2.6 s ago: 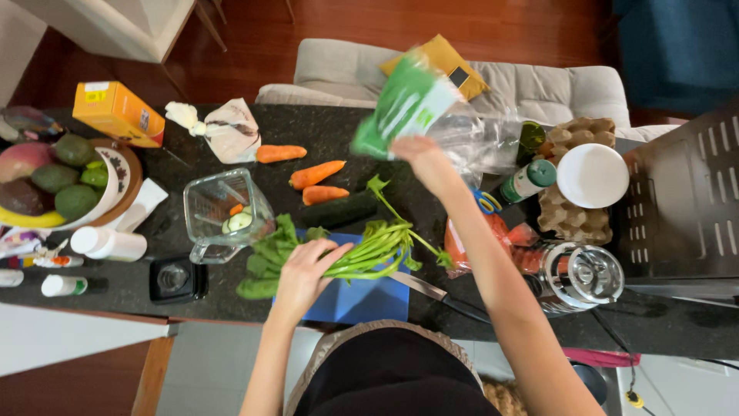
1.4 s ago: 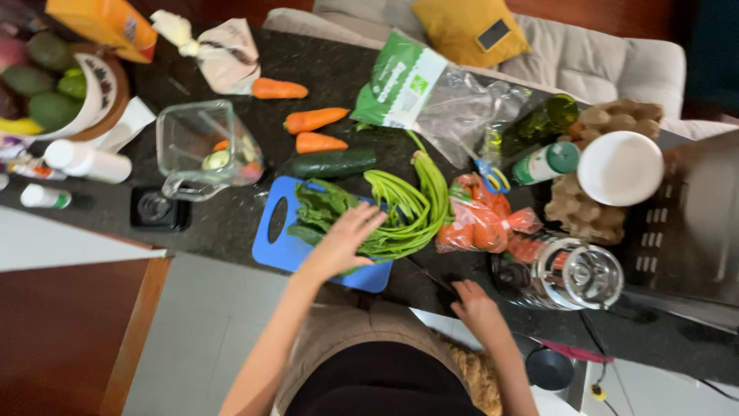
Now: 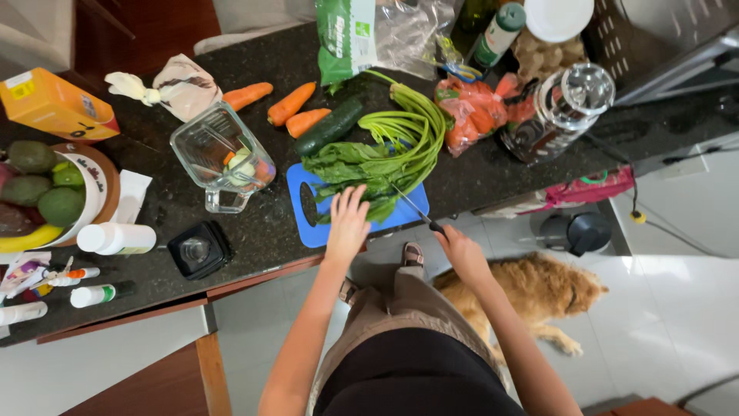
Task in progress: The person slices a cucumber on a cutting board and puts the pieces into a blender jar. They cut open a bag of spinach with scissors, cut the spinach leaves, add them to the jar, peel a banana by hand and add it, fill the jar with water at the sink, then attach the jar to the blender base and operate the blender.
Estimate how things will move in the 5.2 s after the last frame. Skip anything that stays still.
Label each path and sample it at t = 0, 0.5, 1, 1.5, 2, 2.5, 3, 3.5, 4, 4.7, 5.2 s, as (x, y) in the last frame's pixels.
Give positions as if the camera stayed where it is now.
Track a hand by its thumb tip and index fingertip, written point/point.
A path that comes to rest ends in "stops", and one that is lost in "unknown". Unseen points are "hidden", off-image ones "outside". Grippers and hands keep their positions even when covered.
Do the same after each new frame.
bunch of spinach: (383, 159) (366, 153) (369, 153) (360, 154) (360, 154) (360, 154) (354, 158) (345, 161) (340, 165) (326, 174) (323, 174)
black-handled kitchen knife: (425, 217) (432, 214) (424, 210) (392, 212) (403, 214) (411, 199) (429, 197) (434, 200) (432, 194) (424, 208) (405, 201)
handful of cut spinach leaves: hidden hidden (350, 211) (151, 144) (208, 150) (173, 148) stops
left hand: (367, 223)/(365, 206) (370, 218)/(373, 201) (351, 228)/(354, 201) (160, 147)/(139, 129) (205, 132)/(207, 132) (317, 172)/(314, 162) (320, 198)/(323, 190) (357, 202)/(346, 187) (394, 204)/(382, 179) (373, 214)/(358, 195) (356, 209)/(357, 198)
right hand: (438, 236)/(447, 237) (445, 233)/(459, 234) (436, 226)/(450, 225) (409, 218)/(414, 210) (426, 226)/(433, 218) (432, 221)/(435, 219) (446, 219)/(451, 222) (449, 221)/(454, 228) (446, 214)/(450, 218) (427, 216)/(439, 210) (410, 208)/(424, 205)

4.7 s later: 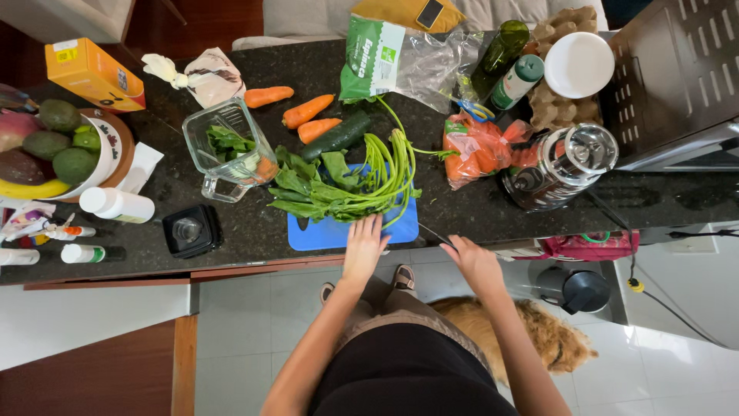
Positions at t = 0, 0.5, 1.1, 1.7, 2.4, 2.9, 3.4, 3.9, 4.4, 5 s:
bunch of spinach: (352, 188) (349, 188) (351, 182) (339, 182) (336, 185) (336, 185) (336, 185) (336, 185) (336, 185) (327, 187)
black-handled kitchen knife: (441, 239) (424, 229) (428, 228) (420, 237) (402, 218) (387, 211) (385, 203) (382, 204) (393, 207) (408, 200)
left hand: (390, 235)/(379, 214) (374, 228)/(377, 217) (363, 239)/(372, 217) (344, 237)/(350, 219) (139, 128)/(134, 116) (221, 123)/(221, 114) (242, 135)/(234, 131) (233, 134)/(224, 125) (235, 135)/(226, 131) (322, 237)/(326, 195)
right hand: (442, 248)/(455, 244) (427, 237)/(441, 237) (439, 245)/(453, 245) (437, 256)/(444, 250) (423, 240)/(427, 234) (405, 234)/(409, 228) (396, 225)/(398, 219) (396, 226)/(401, 222) (405, 227)/(415, 231) (404, 221)/(403, 222)

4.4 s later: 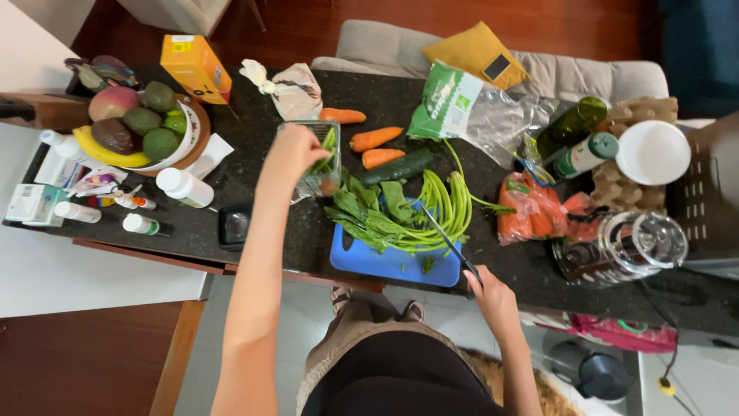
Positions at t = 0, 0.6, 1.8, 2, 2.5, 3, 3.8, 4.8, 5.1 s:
black-handled kitchen knife: (457, 252) (472, 248) (457, 265) (438, 275) (443, 281) (437, 276) (436, 281) (452, 269) (459, 266)
left hand: (329, 156)/(322, 151) (381, 266)/(395, 228) (385, 248)/(385, 236) (372, 249)/(370, 227) (358, 265)/(360, 256) (392, 260)/(394, 255) (316, 169)/(312, 159) (316, 147)/(316, 135) (349, 167)/(347, 164)
right hand: (467, 274)/(475, 280) (466, 269)/(463, 269) (463, 287)/(465, 296) (447, 292)/(453, 301) (450, 296)/(459, 296) (444, 292)/(454, 294) (441, 295)/(454, 294) (459, 286)/(468, 287) (465, 283)/(474, 287)

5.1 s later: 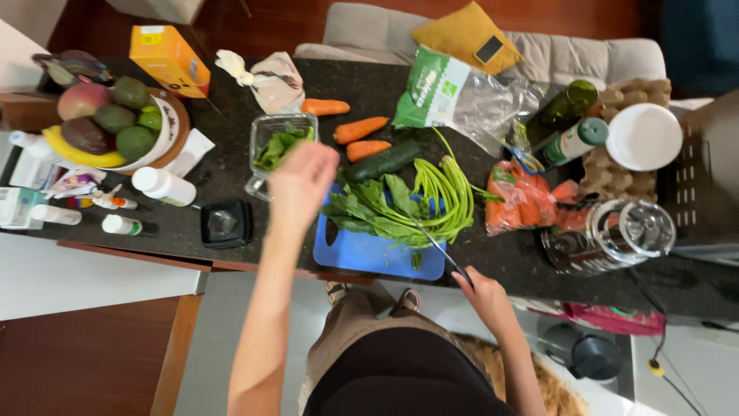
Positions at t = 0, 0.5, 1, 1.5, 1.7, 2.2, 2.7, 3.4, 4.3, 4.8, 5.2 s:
black-handled kitchen knife: (450, 260) (478, 263) (484, 282) (466, 275) (451, 277) (461, 281) (447, 277) (459, 272) (480, 241) stops
left hand: (331, 164)/(329, 161) (426, 266)/(424, 241) (406, 265)/(413, 249) (393, 261)/(395, 243) (387, 266)/(386, 250) (409, 270)/(408, 260) (401, 268)/(401, 265) (368, 249)/(367, 243) (277, 145)/(282, 143) (329, 196)/(340, 181) (374, 254)/(384, 224)
right hand: (456, 276)/(466, 280) (486, 284)/(495, 288) (491, 299)/(502, 303) (472, 293)/(483, 296) (460, 294)/(471, 298) (467, 292)/(482, 294) (449, 286)/(461, 286) (460, 284)/(470, 280) (462, 263)/(489, 242) (446, 265)/(461, 245) (485, 265)/(504, 251)

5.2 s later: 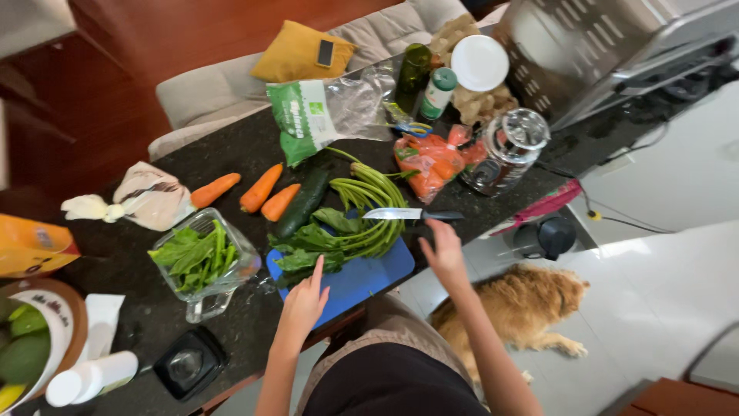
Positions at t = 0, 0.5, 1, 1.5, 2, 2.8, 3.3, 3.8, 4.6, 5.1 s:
bunch of spinach: (346, 228) (346, 228) (347, 218) (351, 210) (356, 199) stops
black-handled kitchen knife: (416, 214) (402, 217) (404, 222) (393, 201) (393, 209) (378, 222) (388, 221) (397, 219) stops
banana: (9, 395) (9, 395) (9, 395) (9, 395) (9, 395) (9, 395) (9, 395) outside outside (173, 332)
left hand: (328, 289)/(321, 257) (293, 213)/(273, 188) (309, 256)/(323, 215) (306, 234)/(322, 204) (323, 219)/(330, 189) (239, 339)/(237, 338) outside outside outside (111, 336)/(123, 303)
right hand: (423, 240)/(430, 221) (420, 233)/(424, 207) (420, 230)/(419, 216) (405, 215)/(405, 200) (407, 223)/(412, 201) (382, 251)/(378, 242) (322, 257)/(317, 245) (180, 341)/(169, 321) (156, 332)/(151, 315) (103, 342)/(98, 314)

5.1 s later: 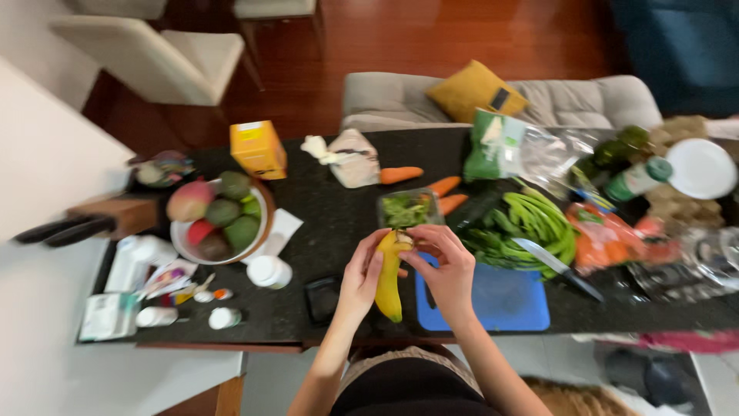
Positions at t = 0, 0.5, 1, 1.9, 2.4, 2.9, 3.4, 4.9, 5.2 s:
banana: (388, 275) (454, 254) (492, 262) (491, 277) (492, 268) (491, 272) (486, 283) (481, 274) (482, 269)
left hand: (380, 254)/(388, 233) (461, 255)/(462, 231) (497, 258)/(499, 237) (488, 253)/(492, 241) (496, 251)/(493, 232) (493, 249)/(496, 234) (481, 253)/(489, 250) (490, 272)/(487, 268) (498, 283)/(487, 259)
right hand: (404, 252)/(410, 231) (481, 250)/(494, 240) (522, 258)/(530, 248) (518, 301)/(516, 282) (517, 291)/(511, 273) (526, 270)/(530, 252) (515, 256)/(511, 246) (510, 271)/(508, 261) (502, 273)/(507, 253)

